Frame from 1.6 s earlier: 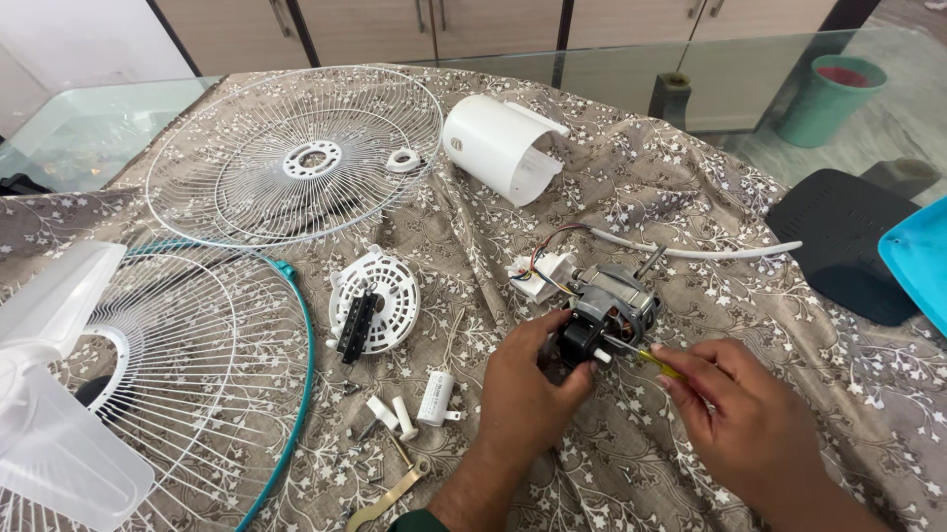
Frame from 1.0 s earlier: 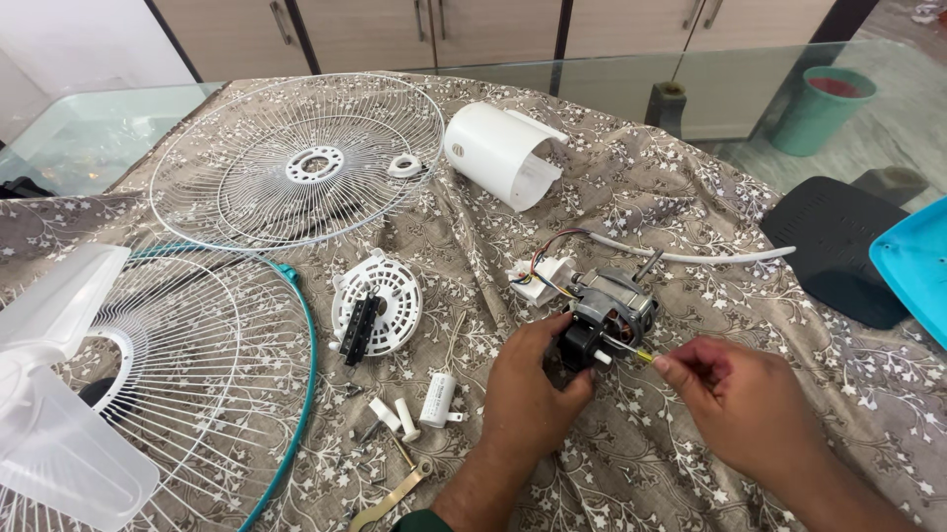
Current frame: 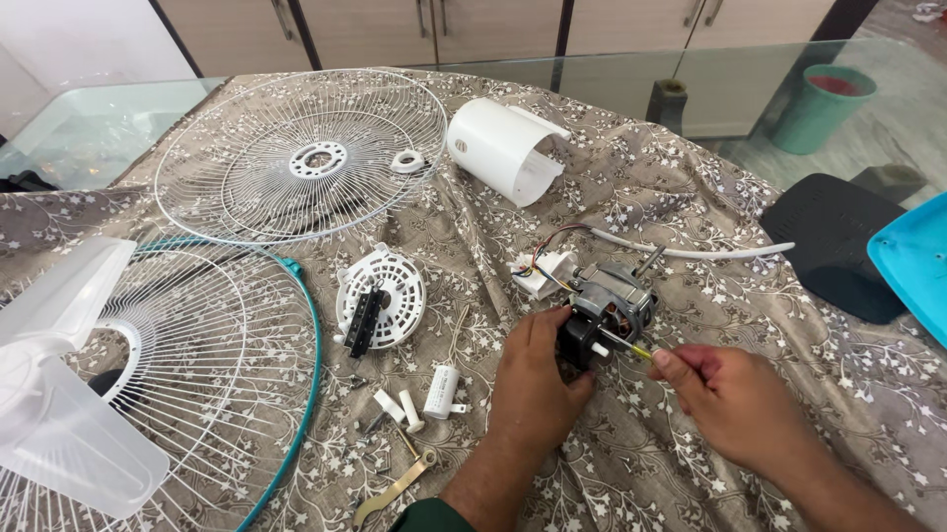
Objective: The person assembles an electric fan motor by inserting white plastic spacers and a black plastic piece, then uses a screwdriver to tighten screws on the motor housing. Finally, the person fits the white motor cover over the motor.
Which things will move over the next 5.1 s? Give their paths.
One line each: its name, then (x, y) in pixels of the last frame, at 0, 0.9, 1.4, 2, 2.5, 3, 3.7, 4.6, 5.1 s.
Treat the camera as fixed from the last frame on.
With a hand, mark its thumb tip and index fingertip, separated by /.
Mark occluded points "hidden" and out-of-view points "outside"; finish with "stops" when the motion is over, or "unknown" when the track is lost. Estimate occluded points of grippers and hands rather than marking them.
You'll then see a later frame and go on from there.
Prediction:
yellow-handled screwdriver: (644, 353) (687, 380) (641, 449) (643, 452) (645, 401) (623, 365) stops
right hand: (669, 370)/(666, 383) (653, 411)/(685, 420) (623, 477)/(637, 453) (635, 468)/(640, 443) (625, 427)/(636, 425) (606, 385)/(611, 364) (602, 382)/(609, 371) (604, 380)/(624, 372) (609, 378)/(623, 372)

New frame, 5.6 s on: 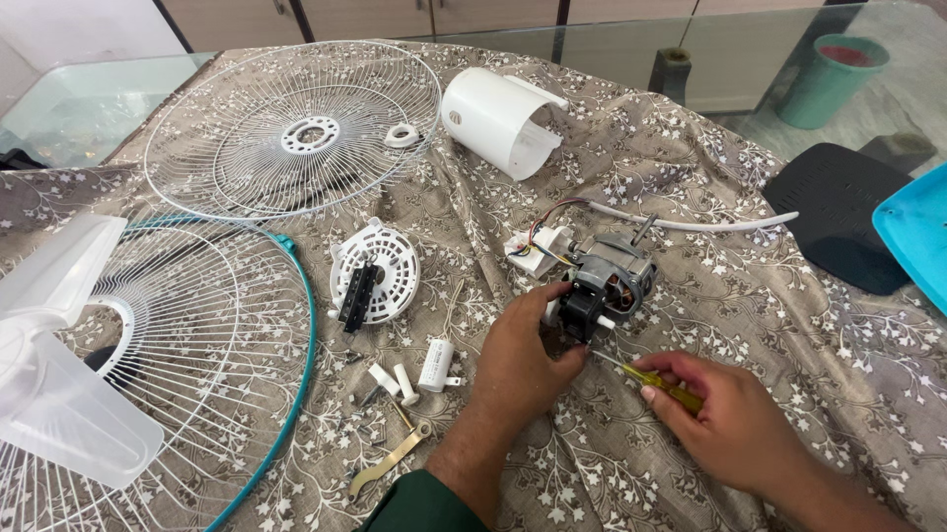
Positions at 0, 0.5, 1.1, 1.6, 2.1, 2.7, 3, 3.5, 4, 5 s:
yellow-handled screwdriver: (645, 378) (643, 380) (638, 379) (639, 373) (639, 373) (631, 363) (645, 359) (634, 365) (639, 363) (634, 381)
left hand: (580, 355)/(563, 286) (581, 354)/(562, 286) (583, 354)/(564, 287) (581, 353)/(565, 289) (583, 351)/(564, 287) (581, 350)/(565, 286) (583, 350)/(562, 286) (584, 350)/(565, 283) (580, 351)/(563, 284) (564, 364)/(555, 267)
right hand: (644, 396)/(640, 371) (638, 391)/(636, 364) (635, 389)/(648, 374) (629, 385)/(653, 376) (630, 390)/(653, 382) (633, 352)/(629, 381) (640, 375)/(655, 362) (640, 359)/(646, 365) (632, 367)/(647, 354) (647, 410)/(640, 387)

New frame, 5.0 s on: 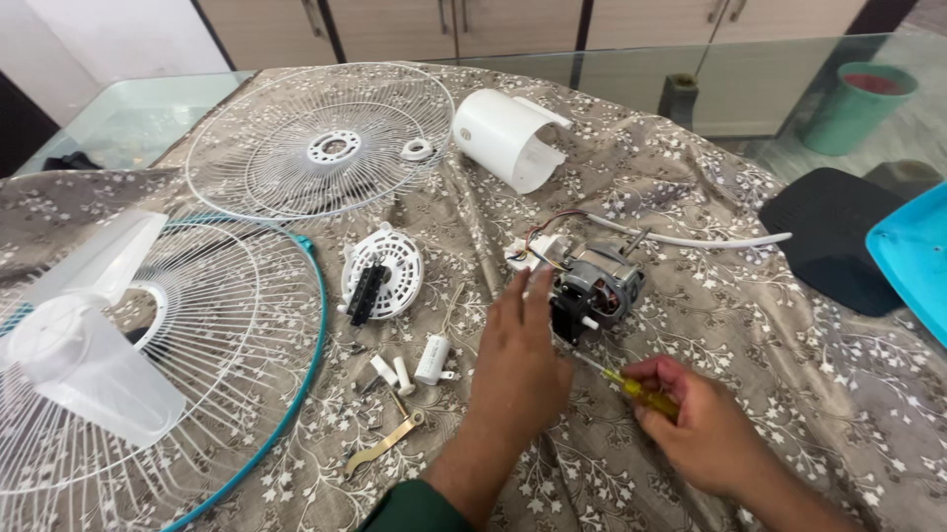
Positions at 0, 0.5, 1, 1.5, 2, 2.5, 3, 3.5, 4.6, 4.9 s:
yellow-handled screwdriver: (624, 384) (482, 401) (318, 409) (306, 398) (312, 393) stops
metal fan motor with cable: (599, 285) (599, 285) (599, 285) (599, 285) (599, 285) (596, 278) (584, 264) (587, 307) (577, 384) (569, 325)
left hand: (552, 360)/(545, 269) (443, 417)/(463, 391) (297, 427)/(292, 407) (303, 416)/(286, 401) (495, 376)/(477, 334) (569, 291)/(534, 295) (554, 278)/(518, 260) (544, 284)/(542, 254) (557, 304)/(594, 317) (513, 273)/(547, 273)
right hand: (632, 409)/(627, 388) (564, 443)/(560, 376) (548, 453)/(538, 397) (545, 453)/(535, 398) (654, 270)/(661, 252) (664, 279)/(639, 250) (710, 268)/(673, 224) (721, 228)/(643, 247) (660, 271)/(594, 284) (738, 237)/(643, 254)

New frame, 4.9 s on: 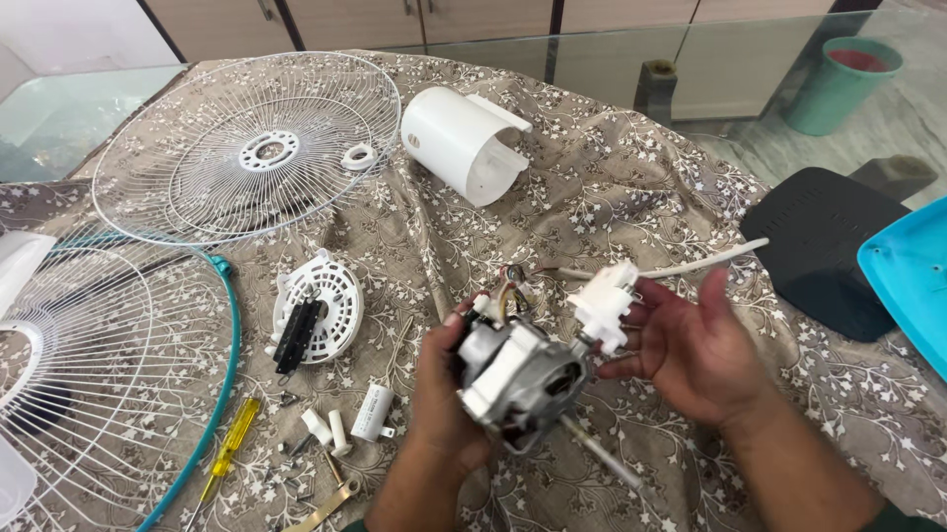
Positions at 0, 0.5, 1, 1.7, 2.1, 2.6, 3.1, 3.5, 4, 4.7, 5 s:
metal fan motor with cable: (521, 380) (546, 383) (530, 404) (572, 493) (516, 386) (525, 385) (541, 383) (556, 358) stops
left hand: (453, 318)/(497, 312) (495, 322)/(491, 314) (502, 322)/(529, 343) (595, 406)/(624, 416) (464, 309)/(464, 295) (487, 309)/(445, 281) (511, 320)/(450, 286) (534, 331)/(501, 286) (475, 317)/(463, 305) (550, 505)/(546, 489) (412, 475)/(409, 458)
right hand: (720, 276)/(609, 289) (617, 314)/(604, 299) (660, 283)/(591, 317) (609, 322)/(546, 349) (699, 276)/(592, 312) (625, 357)/(601, 301) (617, 325)/(603, 302) (639, 313)/(627, 303) (631, 314)/(630, 308) stops

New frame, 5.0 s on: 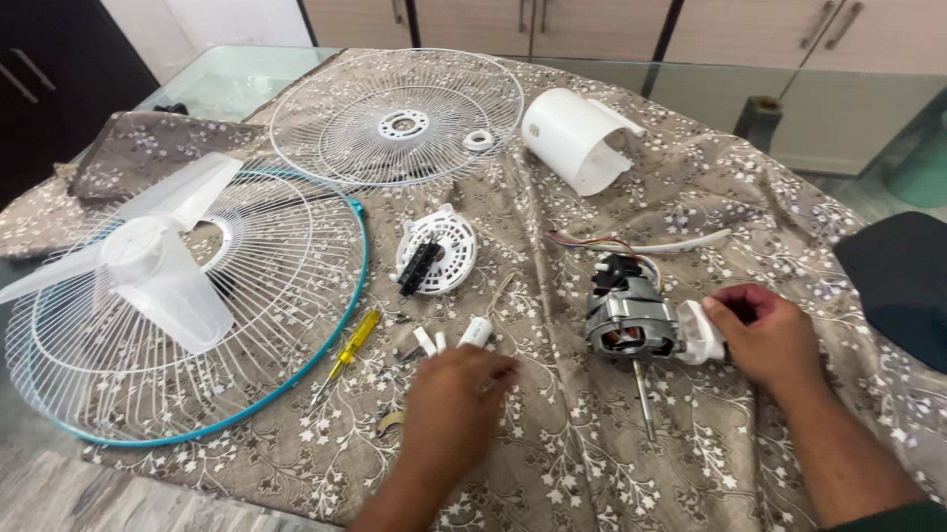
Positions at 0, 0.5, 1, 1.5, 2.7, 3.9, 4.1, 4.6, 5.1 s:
white plastic motor cover: (579, 140) (579, 140) (579, 140) (579, 140) (506, 217) (530, 220) (547, 221) (550, 228) (552, 239)
left hand: (514, 378)/(511, 367) (373, 383)/(369, 369) (447, 342)/(435, 321) (587, 191)/(547, 134) (521, 270)/(478, 236) (540, 275)/(479, 213) (550, 282)/(503, 213) (529, 289)/(524, 218) (545, 292)/(521, 219)
right hand: (708, 306)/(714, 302) (705, 305)/(713, 302) (709, 305)/(716, 303) (706, 299)/(716, 302) (712, 303)/(718, 304) (881, 243)/(899, 222) (804, 271)/(814, 254) (679, 263)/(676, 235) (878, 205)/(879, 191)

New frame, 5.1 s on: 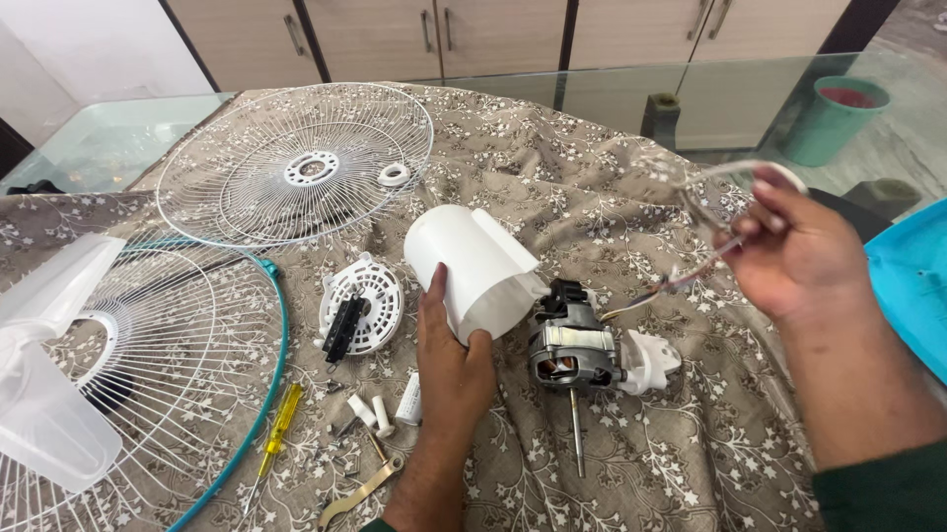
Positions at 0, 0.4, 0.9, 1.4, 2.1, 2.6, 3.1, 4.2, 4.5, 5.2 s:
metal fan motor with cable: (573, 350) (573, 350) (571, 348) (563, 349) (560, 364) (543, 389) (532, 397) (558, 367) (539, 351) (562, 381)
white plastic motor cover: (473, 273) (472, 272) (469, 277) (472, 278) (490, 263) (543, 281) (521, 283) (561, 324) (539, 318) (565, 322)
left hand: (474, 332)/(436, 262) (489, 302)/(441, 268) (468, 300)/(440, 278) (496, 311)/(414, 292) (493, 311)/(408, 290) (488, 316)/(490, 288) (449, 306)/(495, 314) (514, 316)/(522, 332) (489, 312)/(522, 325) (525, 322)/(520, 315)
right hand: (766, 194)/(765, 181) (757, 257)/(806, 237) (566, 418)/(604, 298) (590, 396)/(584, 320) (583, 403)/(579, 334) (577, 413)/(573, 362) (569, 414)/(576, 360) (598, 362)/(635, 308) (608, 355)/(613, 295) (638, 301)/(635, 295)

